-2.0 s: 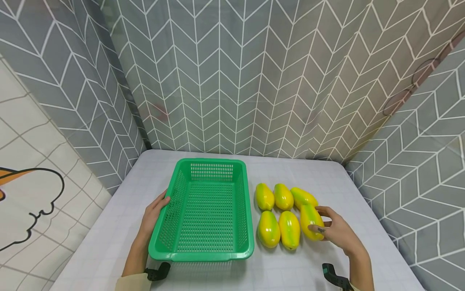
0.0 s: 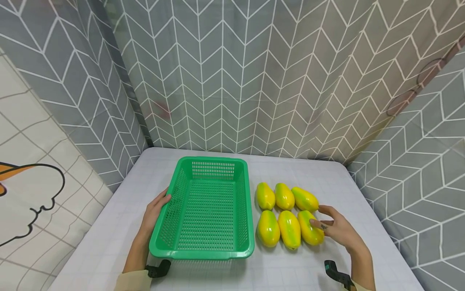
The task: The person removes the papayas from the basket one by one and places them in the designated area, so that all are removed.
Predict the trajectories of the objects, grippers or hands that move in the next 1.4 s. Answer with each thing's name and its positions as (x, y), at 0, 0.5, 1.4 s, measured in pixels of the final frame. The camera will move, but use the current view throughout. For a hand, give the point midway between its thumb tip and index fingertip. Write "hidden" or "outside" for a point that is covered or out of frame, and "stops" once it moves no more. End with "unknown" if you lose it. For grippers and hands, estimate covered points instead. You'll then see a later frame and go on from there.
left hand: (165, 191) (165, 190) (173, 176)
right hand: (314, 215) (316, 211) (308, 197)

